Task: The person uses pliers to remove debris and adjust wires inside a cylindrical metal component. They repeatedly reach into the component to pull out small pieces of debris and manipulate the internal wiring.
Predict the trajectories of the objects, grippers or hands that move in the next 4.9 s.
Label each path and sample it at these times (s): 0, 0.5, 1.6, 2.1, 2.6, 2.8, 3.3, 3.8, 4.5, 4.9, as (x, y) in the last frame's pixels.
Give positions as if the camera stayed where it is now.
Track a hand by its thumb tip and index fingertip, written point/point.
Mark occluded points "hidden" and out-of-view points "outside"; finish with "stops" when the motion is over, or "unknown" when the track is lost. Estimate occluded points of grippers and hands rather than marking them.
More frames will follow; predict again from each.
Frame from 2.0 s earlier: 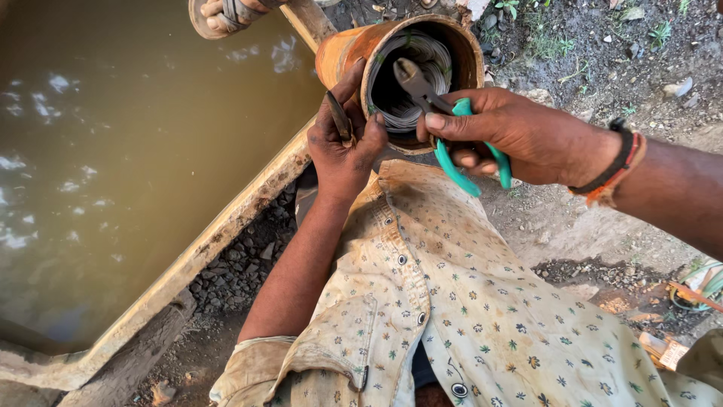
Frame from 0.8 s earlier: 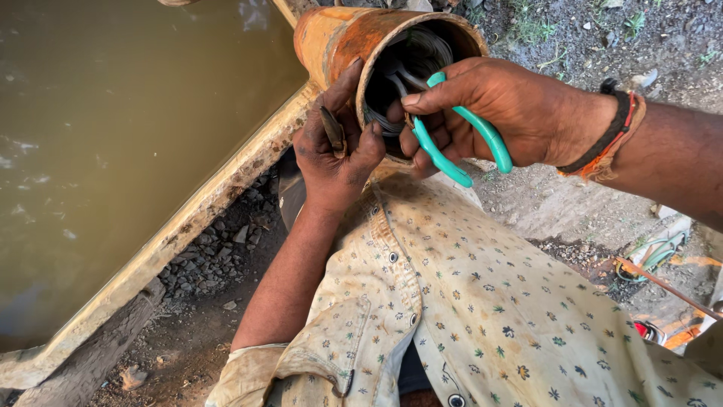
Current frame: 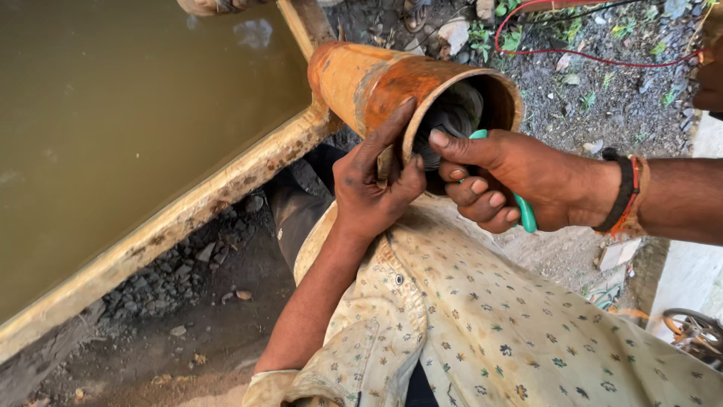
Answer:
rusty orange cylindrical motor housing: (412, 111) (437, 114) (457, 124) (455, 119) (443, 109) (441, 109) (445, 102) (439, 98) (427, 84) (420, 79)
teal-handled cutting pliers: (480, 164) (690, 234) (557, 225) (501, 176) (481, 163) stops
orange-handled needle-nose pliers: (384, 167) hidden (384, 142) (379, 143) (373, 145) (377, 148) (377, 153) (377, 162) (388, 166) (392, 167)
left hand: (420, 157)/(401, 104) (427, 150)/(414, 94) (410, 146)/(397, 90) (421, 149)/(404, 93) (413, 151)/(400, 99) (416, 152)/(404, 99) (418, 163)/(402, 104) (422, 169)/(402, 106) (425, 163)/(408, 100) (423, 163)/(408, 98)
right hand: (452, 136)/(475, 178) (596, 244)/(632, 284) (567, 237)/(572, 241) (491, 176)/(456, 192) (471, 140)/(438, 153) (476, 138)/(443, 151) (478, 126)/(455, 143) (474, 117)/(454, 138) (480, 118)/(451, 148) (479, 115)/(468, 152)

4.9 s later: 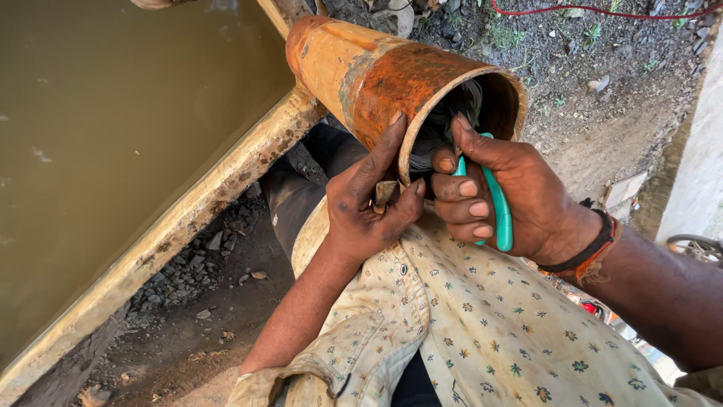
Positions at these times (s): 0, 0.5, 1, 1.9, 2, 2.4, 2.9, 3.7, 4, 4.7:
rusty orange cylindrical motor housing: (404, 96) (402, 107) (406, 127) (461, 137) (462, 138) (456, 134) (451, 133) (400, 147) (406, 146) (408, 146)
teal-handled cutting pliers: (477, 175) (492, 166) outside (529, 228) (524, 231) (540, 203) (523, 155) hidden hidden (495, 62)
orange-handled needle-nose pliers: (384, 194) (393, 192) (387, 132) (394, 126) (392, 127) (388, 132) (384, 168) (392, 168) (390, 173) (422, 188)
left hand: (417, 184)/(394, 122) (429, 181)/(391, 116) (410, 135)/(399, 102) (422, 121)/(420, 92) (421, 121)/(417, 92) (434, 134)/(412, 94) (432, 171)/(402, 118) (434, 166)/(409, 131) (443, 168)/(404, 136) (437, 179)/(393, 154)
right hand: (473, 126)/(463, 170) (490, 132)/(494, 176) (690, 215)/(704, 277) (527, 229)/(508, 249) (514, 233)/(495, 249) (524, 217)/(516, 224) (575, 150)/(558, 142) (544, 74)/(544, 70) (545, 72)/(542, 68) (470, 109)/(461, 64)

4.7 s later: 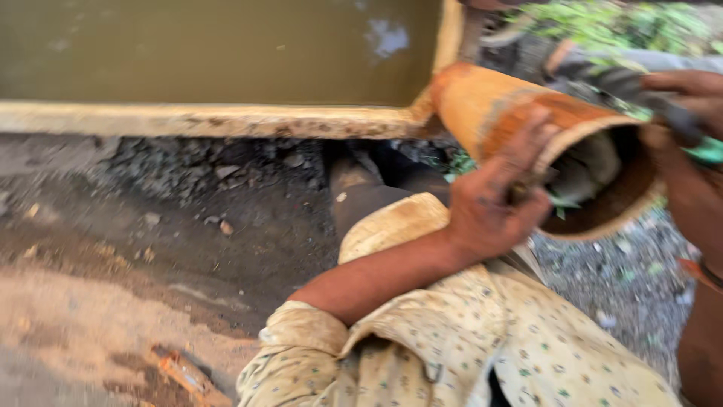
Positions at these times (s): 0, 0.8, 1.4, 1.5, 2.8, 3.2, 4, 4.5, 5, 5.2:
rusty orange cylindrical motor housing: (544, 147) (557, 189) (571, 200) (571, 201) (576, 181) (565, 162) (563, 199) (574, 200) (564, 192) (574, 190)
teal-handled cutting pliers: (678, 122) (660, 242) (683, 282) (627, 274) (559, 241) (561, 241) (564, 311) (601, 320) (570, 255) (639, 208)
orange-handled needle-nose pliers: (529, 187) (570, 154) (529, 128) (537, 126) (538, 130) (535, 155) (529, 141) (508, 147) (502, 162) (506, 184)
left hand: (541, 193)/(542, 135) (539, 174)/(600, 145) (571, 152)/(570, 149) (566, 149)/(565, 148) (570, 153)/(577, 145) (566, 159)/(568, 143) (558, 147)/(550, 135) (541, 158)/(543, 136) (533, 186)/(543, 144) (546, 211)/(556, 155)
right hand: (628, 145)/(638, 115) (635, 227)/(634, 221) (676, 280)/(648, 269) (612, 264)/(581, 260) (565, 214)/(526, 224) (568, 207)/(554, 240) (560, 315)/(558, 325) (587, 321)/(566, 312) (586, 281)/(586, 250) (621, 230)/(618, 212)

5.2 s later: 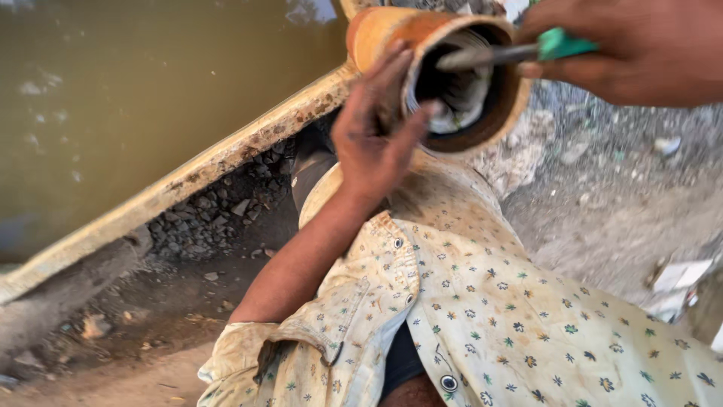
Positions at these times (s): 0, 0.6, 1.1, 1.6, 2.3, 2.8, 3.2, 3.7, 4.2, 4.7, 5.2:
rusty orange cylindrical motor housing: (443, 75) (429, 100) (423, 84) (433, 81) (444, 76) (439, 74) (445, 66) (452, 64) (444, 77) (446, 72) (452, 69)
teal-handled cutting pliers: (531, 50) (526, 122) (533, 107) (568, 107) (491, 105) (484, 103) (489, 102) (482, 116) (544, 218) (560, 208) (579, 118)
orange-handled needle-nose pliers: (384, 104) (392, 91) (427, 5) outside (377, 35) (375, 38) (382, 37) (416, 28) (410, 33) (392, 26) (380, 52)
left hand: (434, 106)/(406, 54) (391, 96)/(431, 49) (419, 37)/outside (443, 22)/outside (419, 29)/(419, 14) (416, 26)/(411, 16) (418, 30)/(416, 17) (447, 34)/(432, 6) (430, 40)/(430, 7) (422, 31)/(428, 9) (420, 57)/(408, 25)
right hand: (522, 81)/(519, 64) (498, 130)/(487, 108) (516, 122)/(501, 109) (522, 130)/(525, 121) (472, 121)/(487, 123) (459, 116)/(472, 129) (454, 111)/(475, 134) (442, 125)/(481, 155) (517, 161)/(551, 198) (562, 228)/(575, 236) (642, 116)/(621, 108)

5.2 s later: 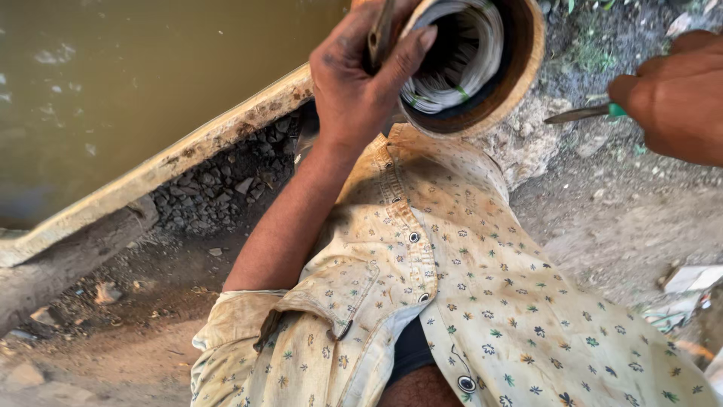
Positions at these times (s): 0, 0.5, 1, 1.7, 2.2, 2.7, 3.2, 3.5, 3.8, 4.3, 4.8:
rusty orange cylindrical motor housing: (461, 54) (438, 71) (444, 56) stops
teal-handled cutting pliers: (596, 112) (584, 121) (576, 139) (577, 79) (580, 168) (351, 132) (299, 127) (292, 125) (296, 110) (363, 126) (629, 86)
orange-handled needle-nose pliers: (381, 34) (345, 52) (321, 47) (359, 41) (356, 57) (282, 118) (235, 122) (226, 122) (230, 103) (291, 103) (286, 85)
left hand: (424, 41)/(412, 4) (398, 56)/(385, 12) (367, 37)/outside (409, 39)/(404, 17) (413, 52)/(411, 13) (305, 87)/(322, 79) (240, 91)/(254, 81) (236, 88)/(252, 84) (239, 68)/(256, 64) (333, 85)/(347, 80) (306, 70)/(379, 73)
right hand: (667, 113)/(644, 102) (633, 128)/(619, 121) (616, 147)/(605, 145) (571, 43)/(546, 61) (566, 183)/(533, 182) (475, 62)/(442, 47) (430, 78)/(407, 45) (421, 73)/(401, 46) (569, 134)/(552, 75) (491, 193)/(491, 179) (560, 44)/(551, 39)

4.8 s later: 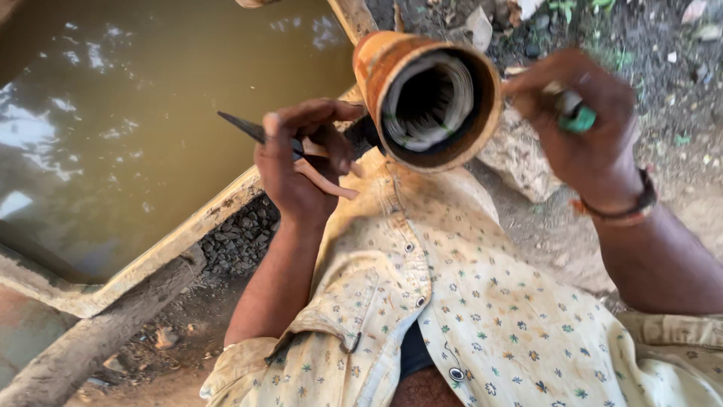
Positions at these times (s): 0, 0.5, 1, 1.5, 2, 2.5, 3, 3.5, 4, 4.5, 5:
rusty orange cylindrical motor housing: (429, 99) (408, 87) (421, 72) (434, 94) (426, 108) (426, 100) (419, 88) (440, 86) stops
teal-handled cutting pliers: (572, 111) (501, 58) (534, 29) (550, 98) (590, 100) (488, 129) (359, 138) (395, 170) (360, 142) (348, 70) (348, 71)
orange-handled needle-nose pliers: (289, 153) (397, 163) (417, 65) (393, 71) (328, 127) (325, 152) (331, 173) (360, 154) (470, 167) (451, 152) (444, 149)
left hand: (303, 140)/(360, 132) (380, 156)/(433, 139) (422, 41)/(454, 52) outside/(426, 61) (291, 91)/(340, 127) (297, 115)/(335, 150) (284, 134)/(361, 168) (294, 137)/(379, 141) (331, 58)/(373, 74) (384, 65)/(392, 55) (381, 66)/(392, 54)
right hand: (507, 86)/(499, 83) (461, 70)/(453, 72) (515, 31)/(473, 39) (515, 82)/(517, 70) (545, 74)/(530, 68) (475, 151)/(464, 144) (378, 166)/(375, 139) (382, 199)/(389, 115) (482, 161)/(470, 185) (452, 142)/(432, 157) (447, 136)/(427, 154)

